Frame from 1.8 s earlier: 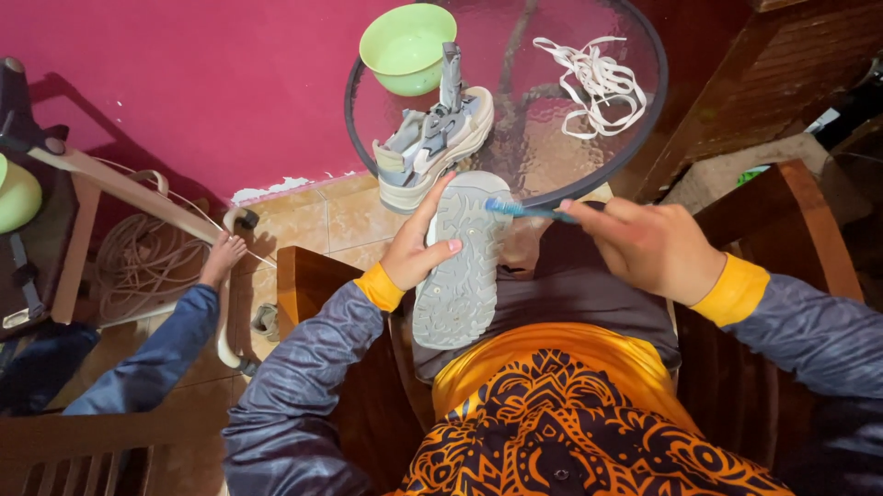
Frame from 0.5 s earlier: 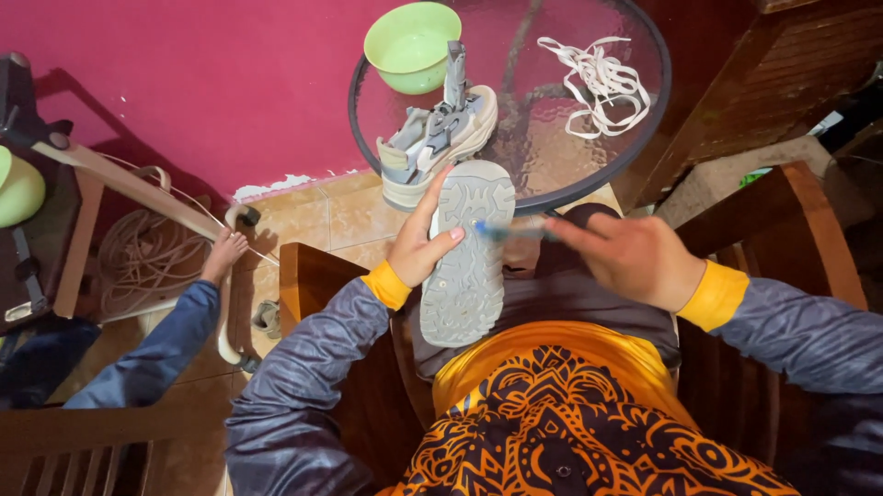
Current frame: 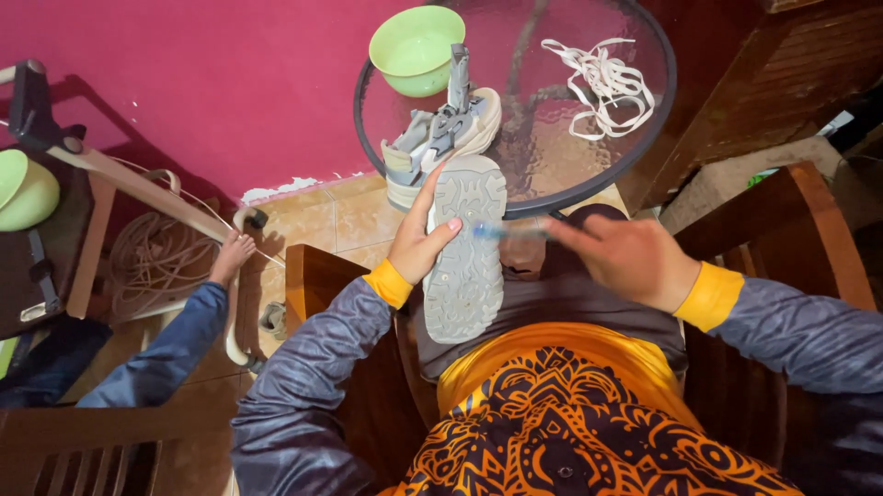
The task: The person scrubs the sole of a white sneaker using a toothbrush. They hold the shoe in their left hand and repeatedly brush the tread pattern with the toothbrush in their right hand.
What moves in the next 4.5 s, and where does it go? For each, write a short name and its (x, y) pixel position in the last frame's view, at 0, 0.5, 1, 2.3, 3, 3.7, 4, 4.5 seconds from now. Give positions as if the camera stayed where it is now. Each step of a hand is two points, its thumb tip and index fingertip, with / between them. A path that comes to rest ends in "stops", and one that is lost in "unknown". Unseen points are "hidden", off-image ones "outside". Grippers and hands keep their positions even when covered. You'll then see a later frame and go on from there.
white sneaker with grey tread: (465, 249) (473, 257) (480, 266) (484, 253) (499, 268) (489, 265) stops
blue toothbrush: (521, 233) (511, 264) (520, 234) (515, 255) (509, 257) (510, 250) (507, 256) (511, 259)
left hand: (461, 220)/(443, 162) (465, 221)/(455, 171) (472, 226)/(476, 182) (465, 219)/(453, 172) (478, 233)/(478, 186) (469, 224)/(468, 185) (477, 224)/(472, 187) (477, 226)/(466, 179)
right hand: (584, 245)/(546, 224) (571, 272)/(533, 253) (587, 246)/(544, 224) (578, 261)/(543, 245) (576, 258)/(533, 243) (579, 253)/(543, 238) (570, 267)/(533, 247) (573, 266)/(536, 246)

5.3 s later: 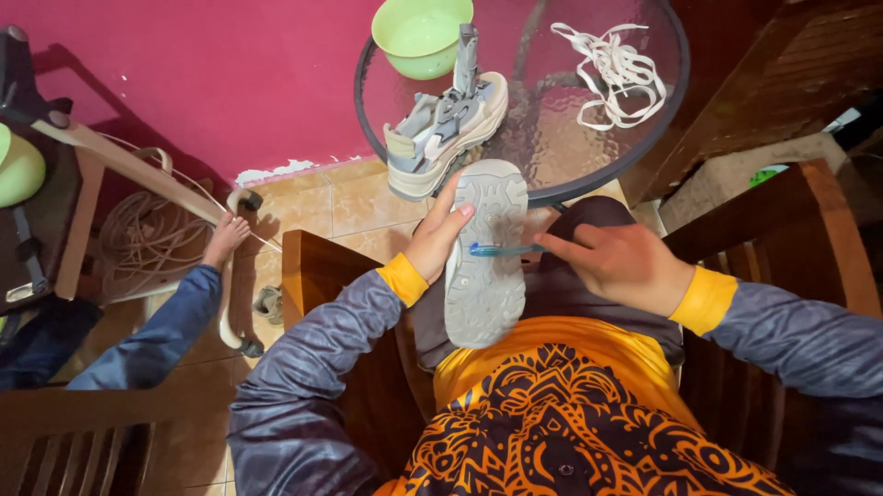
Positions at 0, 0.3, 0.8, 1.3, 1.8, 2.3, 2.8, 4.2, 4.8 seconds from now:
white sneaker with grey tread: (487, 254) (494, 258) (487, 255) (480, 251) (484, 253) (480, 246) (482, 252) (473, 252) (470, 245)
left hand: (469, 204)/(466, 164) (483, 216)/(478, 173) (475, 209)/(471, 167) (470, 205)/(466, 164) (474, 208)/(471, 165) (462, 198)/(453, 159) (468, 200)/(465, 160) (459, 200)/(455, 164) (462, 202)/(444, 151)

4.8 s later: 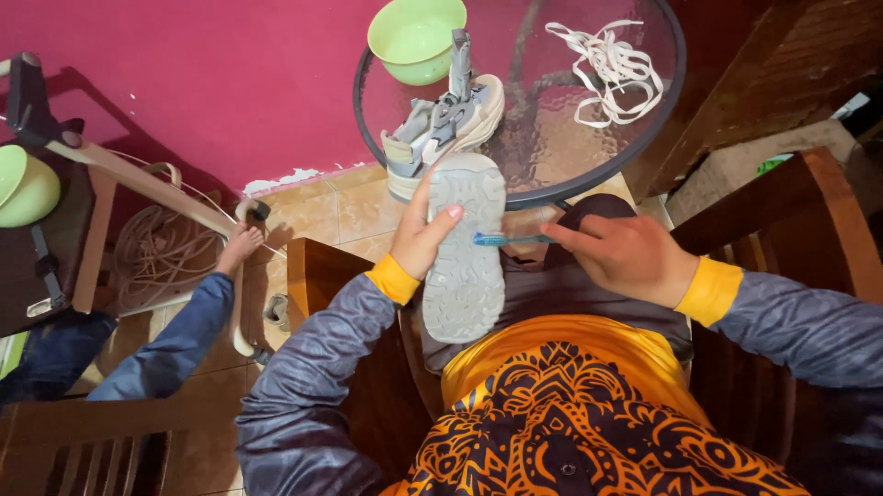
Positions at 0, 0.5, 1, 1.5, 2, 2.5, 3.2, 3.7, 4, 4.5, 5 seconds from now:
white sneaker with grey tread: (465, 248) (475, 267) (471, 261) (469, 257) (465, 255) (462, 252) (465, 251) (466, 256) (469, 261) (458, 237) (463, 237)
blue toothbrush: (520, 240) (510, 258) (526, 248) (523, 246) (534, 240) (531, 234) (528, 250) (538, 248) (526, 263) (524, 236) (522, 245)
left hand: (456, 206)/(437, 157) (478, 224)/(468, 178) (469, 218)/(457, 173) (467, 211)/(452, 168) (461, 212)/(449, 164) (456, 205)/(443, 161) (459, 208)/(443, 164) (468, 213)/(458, 167) (474, 218)/(467, 173) (443, 188)/(422, 154) (452, 192)/(428, 154)
right hand: (577, 240)/(547, 228) (574, 254)/(536, 245) (590, 248)/(553, 233) (590, 253)/(553, 234) (599, 234)/(562, 226) (589, 233)/(558, 222) (588, 243)/(552, 234) (583, 234)/(569, 224) (568, 254)/(556, 242) (572, 244)/(561, 229) (573, 244)/(557, 228)

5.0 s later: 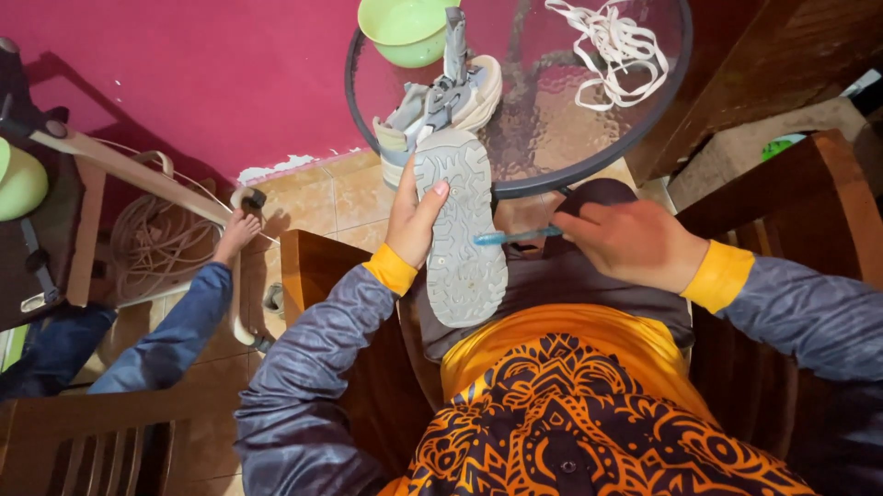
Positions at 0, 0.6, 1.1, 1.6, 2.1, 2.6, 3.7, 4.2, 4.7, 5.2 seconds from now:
white sneaker with grey tread: (459, 229) (461, 229) (469, 242) (465, 247) (461, 245) (454, 233) (466, 234) (472, 234) (485, 243) (486, 240)
blue toothbrush: (520, 236) (512, 246) (517, 261) (529, 256) (530, 253) (520, 245) (506, 266) (515, 231) (503, 262) (502, 261)
left hand: (448, 182)/(422, 142) (445, 183)/(419, 142) (462, 198)/(445, 152) (465, 203)/(454, 156) (457, 200)/(446, 155) (441, 183)/(425, 142) (455, 188)/(430, 148) (454, 187)/(431, 149) (477, 201)/(453, 157) (470, 196)/(445, 157)
right hand: (574, 234)/(556, 218) (560, 249)/(543, 228) (565, 255)/(553, 242) (583, 245)/(566, 232) (574, 241)/(561, 229) (570, 250)/(550, 232) (556, 273)/(537, 250) (563, 243)/(553, 224) (555, 263)/(540, 245) (553, 268)/(543, 248)

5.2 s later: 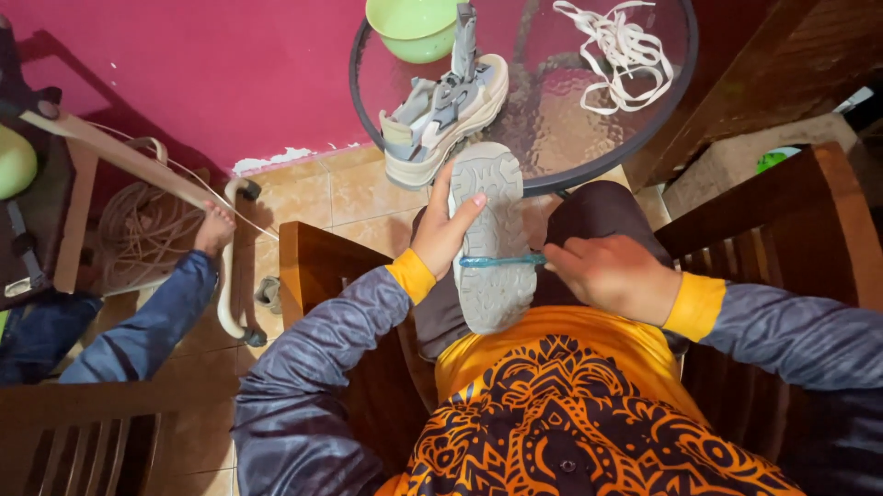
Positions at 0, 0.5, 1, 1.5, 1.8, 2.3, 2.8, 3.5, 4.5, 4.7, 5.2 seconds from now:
white sneaker with grey tread: (491, 238) (493, 241) (495, 248) (500, 257) (494, 252) (500, 260) (504, 262) (505, 262) (477, 233) (495, 251) (506, 261)
blue toothbrush: (506, 260) (507, 263) (512, 255) (509, 259) (526, 248) (531, 247) (536, 245) (518, 252) (528, 256) (526, 261) (536, 265)
left hand: (478, 193)/(455, 154) (480, 199)/(459, 160) (486, 203)/(468, 161) (497, 210)/(483, 168) (486, 206)/(471, 166) (492, 212)/(482, 175) (494, 213)/(483, 176) (496, 217)/(484, 178) (459, 184)/(443, 152) (483, 198)/(473, 168) (502, 222)/(494, 181)
right hand: (557, 269)/(547, 250) (560, 269)/(547, 250) (564, 257)/(547, 241) (561, 262)/(551, 249) (579, 251)/(573, 237) (583, 250)/(569, 232) (587, 251)/(580, 236) (566, 259)/(561, 243) (579, 254)/(569, 239) (577, 258)/(564, 244) (586, 261)/(574, 245)

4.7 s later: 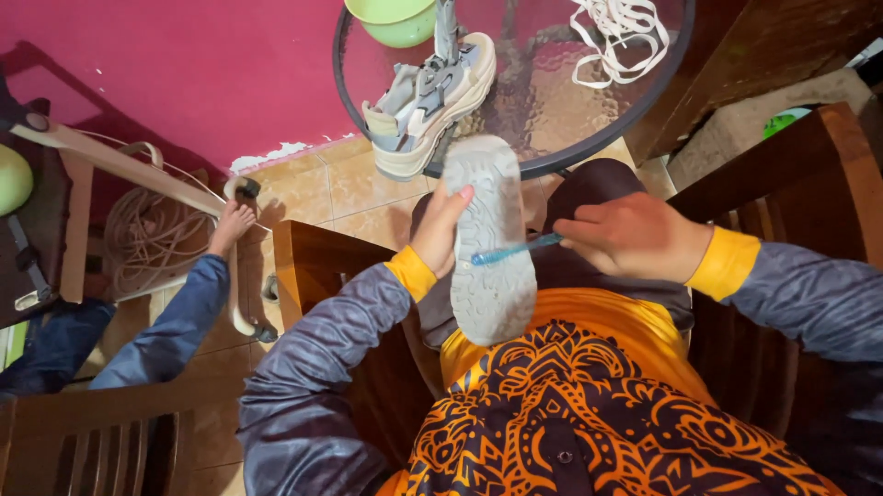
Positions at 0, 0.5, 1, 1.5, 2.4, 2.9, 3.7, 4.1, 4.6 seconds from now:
white sneaker with grey tread: (488, 240) (499, 249) (505, 254) (499, 247) (500, 246) (496, 245) stops
blue toothbrush: (519, 248) (529, 252) (539, 255) (545, 261) (542, 280) (552, 272) (557, 272) (552, 280) (584, 228)
left hand: (471, 186)/(461, 156) (491, 211)/(483, 168) (508, 237)/(490, 169) (499, 231)/(468, 158) (499, 232)/(479, 160) (494, 231)/(473, 160) (496, 233)/(477, 162) (497, 234)/(480, 163) (487, 237)/(477, 182)
right hand: (570, 243)/(557, 228) (580, 244)/(567, 229) (588, 245)/(578, 231) (596, 242)/(587, 239) (593, 263)/(583, 251) (598, 257)/(588, 242) (604, 259)/(588, 245) (597, 265)/(593, 254) (636, 219)/(626, 208)

